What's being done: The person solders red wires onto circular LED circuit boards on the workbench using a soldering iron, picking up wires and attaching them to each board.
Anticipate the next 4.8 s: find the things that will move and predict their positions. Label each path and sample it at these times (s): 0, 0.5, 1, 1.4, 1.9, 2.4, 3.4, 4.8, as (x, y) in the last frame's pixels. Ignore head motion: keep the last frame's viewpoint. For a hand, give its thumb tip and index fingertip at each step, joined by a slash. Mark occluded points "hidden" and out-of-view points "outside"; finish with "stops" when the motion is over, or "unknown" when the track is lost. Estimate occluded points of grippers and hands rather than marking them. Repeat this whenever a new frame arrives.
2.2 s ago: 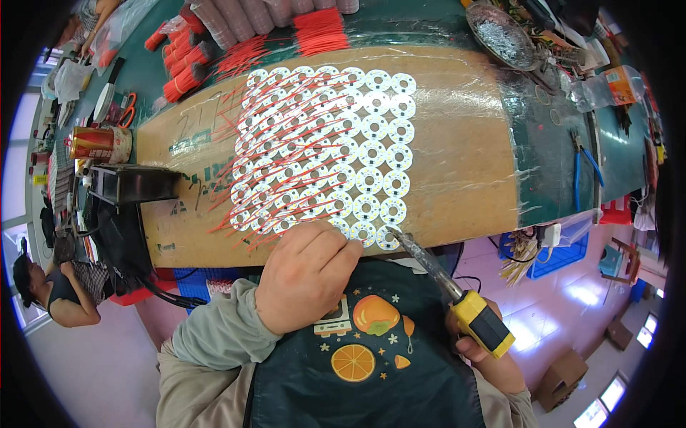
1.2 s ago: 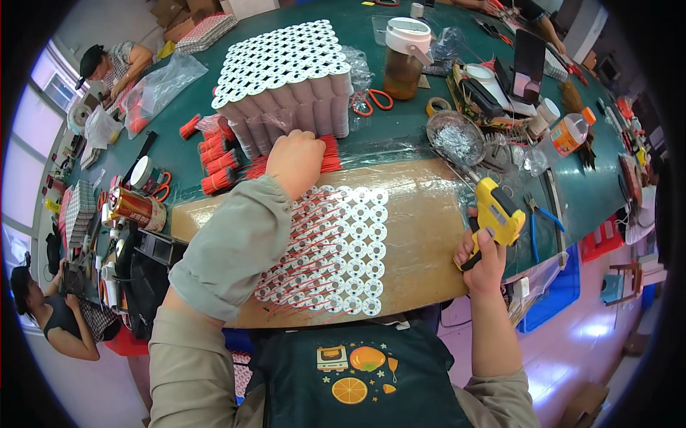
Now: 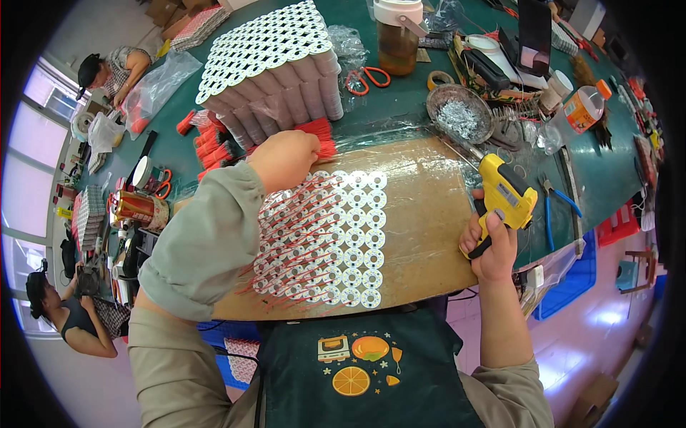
yellow soldering gun: (498, 180) (502, 181) (507, 176) (459, 309) (441, 346) (436, 349) (446, 347) (437, 341)
small bunch of red wires: (319, 153) (332, 171) (349, 194) (347, 300) (350, 300) (350, 301) (343, 308) (347, 286)
left hand: (313, 156)/(312, 156) (317, 166)/(311, 160) (324, 201)/(327, 192) (328, 313)/(337, 293) (333, 313)/(343, 298) (336, 317)/(343, 298) (327, 317)/(337, 302) (331, 298)/(340, 284)
right hand: (490, 215)/(476, 193) (491, 217)/(477, 194) (499, 216)/(482, 191) (440, 357)/(433, 326) (425, 377)/(436, 362) (421, 376)/(438, 366) (427, 382)/(427, 351) (418, 369)/(432, 359)

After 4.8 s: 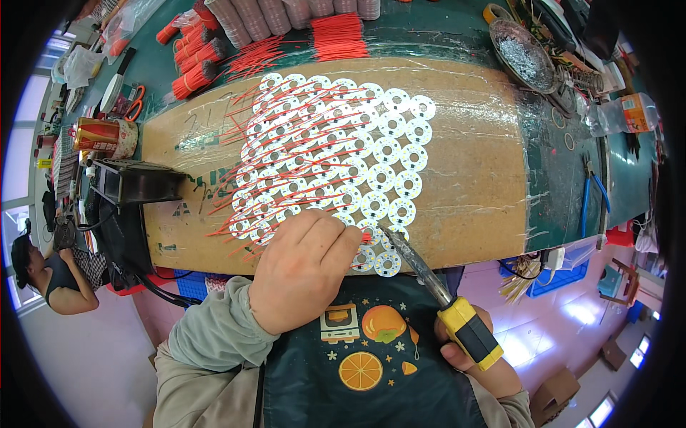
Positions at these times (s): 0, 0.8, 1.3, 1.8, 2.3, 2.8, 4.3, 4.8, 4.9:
yellow soldering gun: (458, 316) (452, 322) (458, 321) (457, 312) (454, 301) (452, 302) (460, 310) (472, 300) (472, 296)
small bunch of red wires: (364, 238) (368, 243) (371, 246) (367, 229) (370, 213) (370, 214) (377, 223) (370, 217) (371, 206)
right hand: (435, 350)/(447, 335) (436, 352)/(449, 342) (432, 358)/(439, 324) (424, 357)/(429, 315) (432, 339)/(445, 324) (435, 338)/(446, 324) (433, 349)/(441, 317) (444, 341)/(446, 306) (443, 337)/(446, 300)

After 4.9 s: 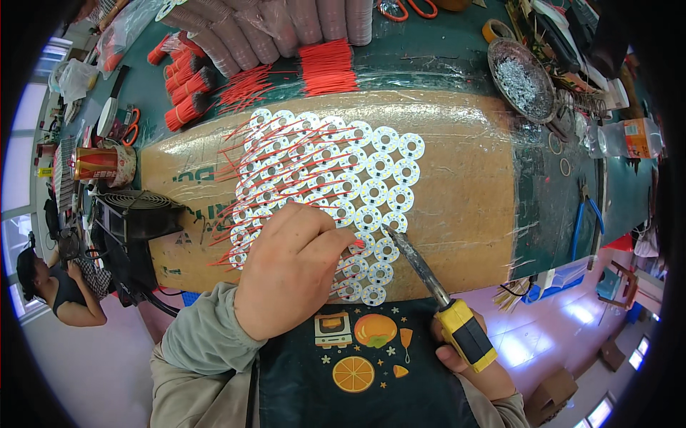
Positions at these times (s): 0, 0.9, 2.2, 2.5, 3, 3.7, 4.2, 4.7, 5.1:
yellow soldering gun: (456, 317) (445, 306) (449, 315) (447, 315) (459, 312) (462, 286) (458, 281) (453, 277) (468, 277)
small bunch of red wires: (357, 244) (364, 222) (371, 233) (370, 234) (371, 233) (369, 195) stops
left hand: (332, 248)/(347, 237) (339, 238)/(358, 220) (344, 250)/(367, 233) (343, 250)/(366, 233) (345, 249)/(365, 231) (348, 204)/(362, 191) (349, 210)/(364, 196) stops
right hand: (427, 353)/(431, 320) (418, 346)/(426, 313) (425, 352)/(432, 317) (423, 351)/(431, 320) (428, 350)/(436, 315) (428, 335)/(435, 307) (428, 331)/(438, 293) (428, 325)/(440, 294) (436, 331)/(443, 306)

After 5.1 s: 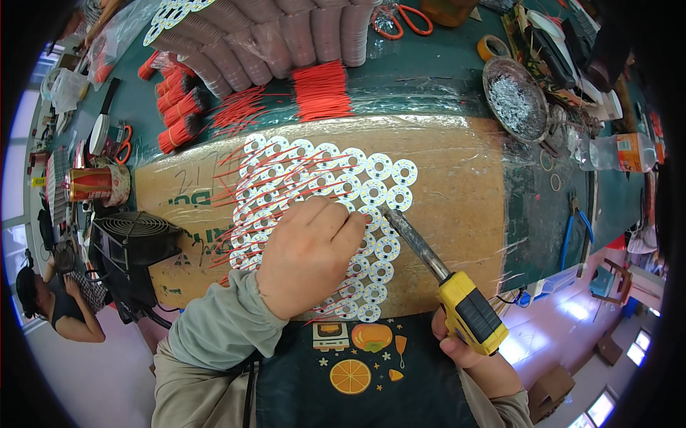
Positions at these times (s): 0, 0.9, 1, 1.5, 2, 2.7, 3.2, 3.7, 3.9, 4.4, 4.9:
yellow soldering gun: (459, 292) (451, 306) (450, 306) (451, 302) (490, 267) (469, 267) (465, 273) (448, 269) (451, 270) (465, 271) (461, 283)
small bunch of red wires: (366, 219) (372, 229) (372, 230) (372, 229) (363, 224) (362, 225) (364, 195) (368, 192) (369, 192) (371, 193) (374, 202)
left hand: (346, 234)/(358, 221) (347, 244)/(368, 229) (348, 245)/(369, 229) (350, 245)/(369, 229) (342, 235)/(356, 223) (347, 230)/(351, 223) (341, 207)/(355, 194) (347, 209)/(363, 193) (347, 209)/(362, 192) (348, 206)/(362, 194) (352, 219)/(371, 203)
right hand: (428, 343)/(435, 319) (424, 351)/(435, 315) (423, 350)/(435, 316) (426, 347)/(437, 320) (469, 341)/(464, 278) (446, 330)/(445, 300) (442, 337)/(443, 307) (425, 329)/(434, 287) (426, 327)/(437, 290) (438, 324)/(445, 306) (434, 335)/(440, 309)

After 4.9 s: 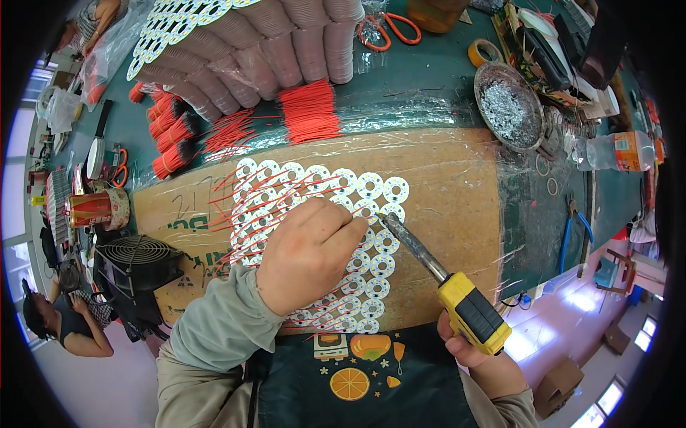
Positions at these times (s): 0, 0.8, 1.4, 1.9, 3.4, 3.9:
yellow soldering gun: (459, 293) (456, 290) (506, 249) (507, 248) (509, 246) (484, 254)
left hand: (348, 238)/(365, 223) (348, 238)/(363, 223) (321, 222)/(325, 206) (301, 122)/(299, 117) (301, 154)/(294, 149) (346, 189)/(360, 177)
right hand: (433, 345)/(439, 318) (433, 342)/(439, 321) (487, 309)/(473, 253) (491, 307)/(473, 249) (489, 306)/(472, 248) (467, 321)/(457, 260)

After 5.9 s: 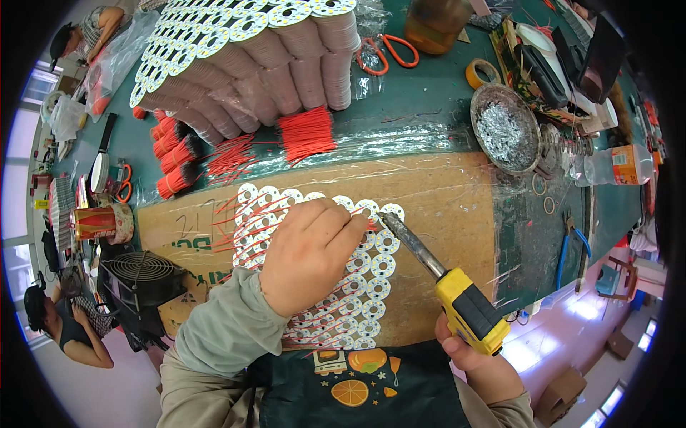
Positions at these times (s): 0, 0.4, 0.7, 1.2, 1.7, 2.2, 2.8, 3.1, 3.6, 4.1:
yellow soldering gun: (456, 289) (452, 288) (452, 288) (457, 288) (461, 283) (463, 288) (459, 285) (456, 284) (470, 287) (464, 294)
small bunch of red wires: (370, 226) (371, 225) (371, 225) (372, 225) (352, 233) (376, 225) (383, 220) (383, 220) (384, 223) (388, 228)
left hand: (345, 238)/(362, 219) (348, 238)/(365, 220) (348, 237)/(365, 216) (347, 239)/(364, 215) (328, 252)/(341, 228) (359, 230)/(371, 219) (363, 229)/(377, 214) (363, 232)/(376, 215) (361, 233)/(378, 213) (362, 241)/(384, 225)

